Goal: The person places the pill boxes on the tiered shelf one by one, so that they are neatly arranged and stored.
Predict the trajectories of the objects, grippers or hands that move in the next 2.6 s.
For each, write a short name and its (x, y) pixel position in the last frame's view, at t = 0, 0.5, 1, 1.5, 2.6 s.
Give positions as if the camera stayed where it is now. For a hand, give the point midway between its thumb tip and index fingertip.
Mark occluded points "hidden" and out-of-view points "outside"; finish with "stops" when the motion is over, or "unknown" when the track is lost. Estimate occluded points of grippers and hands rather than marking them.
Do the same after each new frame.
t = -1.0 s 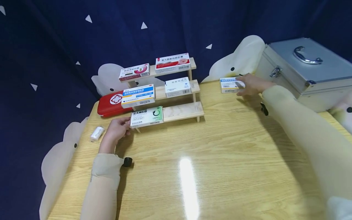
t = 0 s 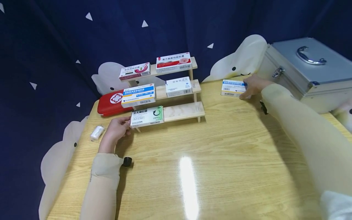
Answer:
white and blue pill box with yellow stripe: (235, 89) (234, 97) (232, 105) (204, 113) (183, 112)
right hand: (243, 91) (244, 98) (240, 105) (214, 112) (191, 112)

